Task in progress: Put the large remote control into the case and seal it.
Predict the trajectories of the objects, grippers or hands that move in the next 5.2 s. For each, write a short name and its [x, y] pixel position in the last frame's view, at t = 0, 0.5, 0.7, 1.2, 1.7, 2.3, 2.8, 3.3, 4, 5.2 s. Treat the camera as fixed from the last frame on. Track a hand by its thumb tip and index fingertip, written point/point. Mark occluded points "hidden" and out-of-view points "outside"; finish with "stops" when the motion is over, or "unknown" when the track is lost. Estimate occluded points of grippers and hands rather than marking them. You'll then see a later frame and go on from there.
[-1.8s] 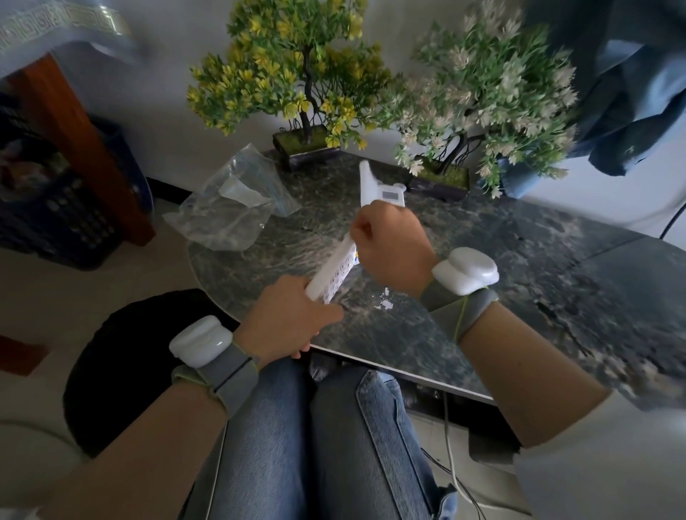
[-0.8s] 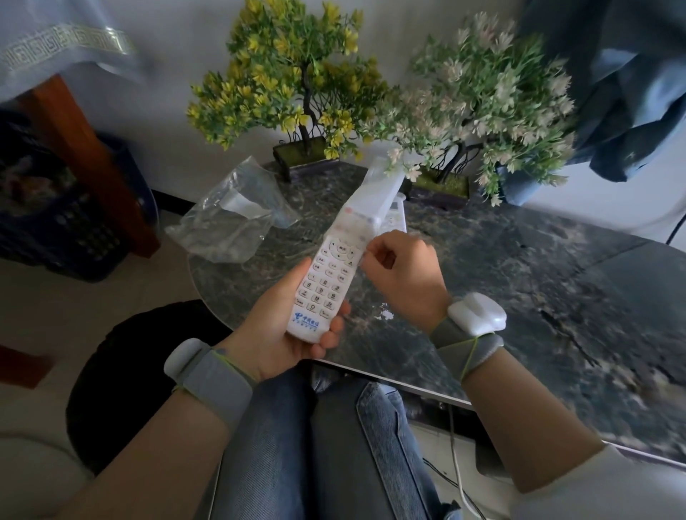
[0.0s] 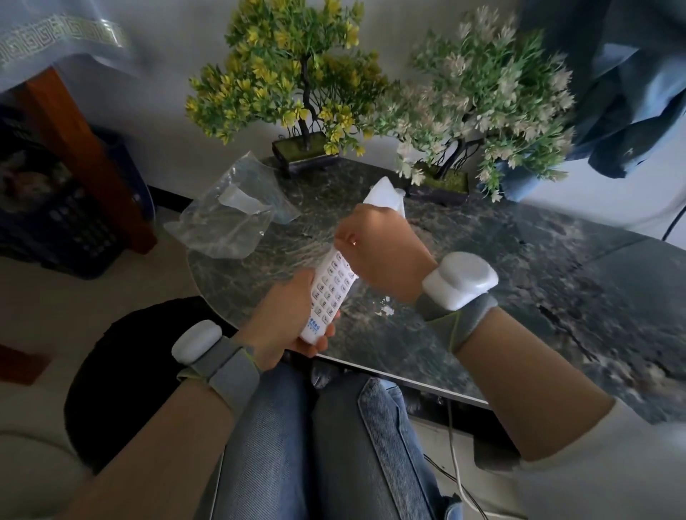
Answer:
large white remote control: [336, 276] [332, 275] [333, 262] [331, 250] [327, 257] [331, 256] [349, 268] [349, 266] [350, 260] [377, 231]
translucent silicone remote case: [374, 206] [362, 228] [354, 217] [348, 204] [340, 234] [342, 232] [363, 254] [360, 255] [361, 251] [379, 229]
left hand: [315, 267]/[341, 306] [312, 276]/[332, 307] [314, 269]/[341, 294] [316, 269]/[345, 279] [307, 280]/[336, 290] [306, 257]/[336, 289] [312, 262]/[351, 292] [297, 255]/[336, 294] [290, 243]/[326, 249] [327, 253]/[333, 252]
right hand: [342, 231]/[340, 239] [326, 269]/[322, 275] [357, 241]/[349, 244] [353, 261]/[355, 265] [341, 298]/[337, 299] [359, 241]/[364, 253] [368, 205]/[370, 215] [345, 218]/[354, 226] [364, 203]/[364, 218] [359, 199]/[373, 205]

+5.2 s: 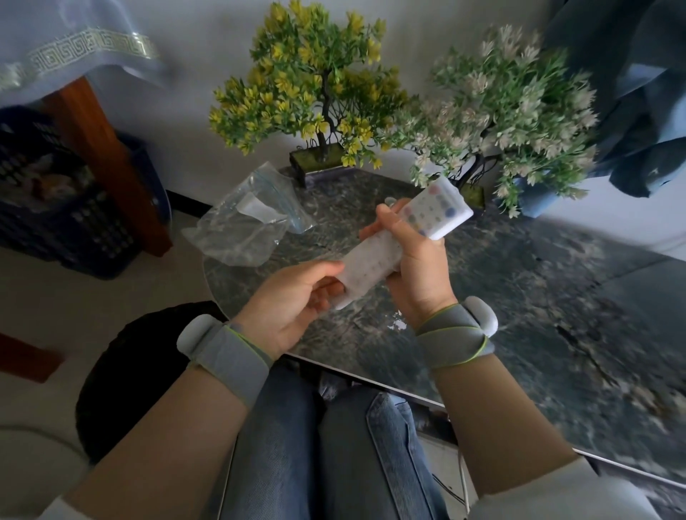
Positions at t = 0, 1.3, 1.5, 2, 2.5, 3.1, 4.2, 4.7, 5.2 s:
large white remote control: [392, 244] [406, 250] [404, 255] [416, 250] [417, 255] [419, 253] [420, 258] [427, 240] [420, 233]
translucent silicone remote case: [394, 242] [406, 250] [403, 255] [416, 250] [419, 255] [420, 253] [420, 258] [427, 240] [420, 233]
left hand: [342, 265]/[347, 263] [339, 264]/[336, 263] [328, 273]/[325, 268] [338, 277]/[344, 284] [365, 286]/[372, 299] [350, 293]/[347, 294] [353, 272]/[373, 282] [354, 260]/[355, 272] [338, 243]/[341, 258]
right hand: [375, 212]/[390, 218] [386, 217]/[403, 215] [381, 227]/[398, 222] [414, 211]/[422, 214] [418, 223]/[420, 228] [417, 214]/[426, 216] [429, 212]/[430, 218] [426, 199]/[423, 212] [416, 204]/[417, 199]

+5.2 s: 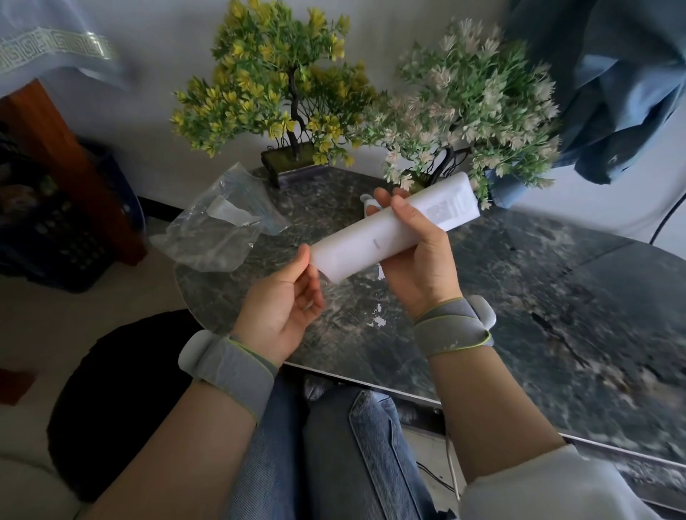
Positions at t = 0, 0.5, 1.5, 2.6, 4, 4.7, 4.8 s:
large white remote control: [392, 229] [392, 234] [380, 241] [349, 269] [362, 271] [346, 229] [344, 222]
translucent silicone remote case: [392, 229] [392, 234] [380, 241] [349, 269] [362, 271] [346, 229] [344, 222]
left hand: [311, 243]/[315, 258] [313, 249]/[314, 262] [364, 283]/[358, 275] [332, 262]/[360, 301] [343, 265]/[356, 305] [339, 222]/[339, 243] [340, 218]/[337, 239]
right hand: [386, 201]/[388, 195] [379, 203]/[387, 202] [385, 197]/[374, 202] [370, 231]/[351, 234] [407, 187]/[364, 218] [394, 228]/[387, 225] [392, 236]/[389, 230]

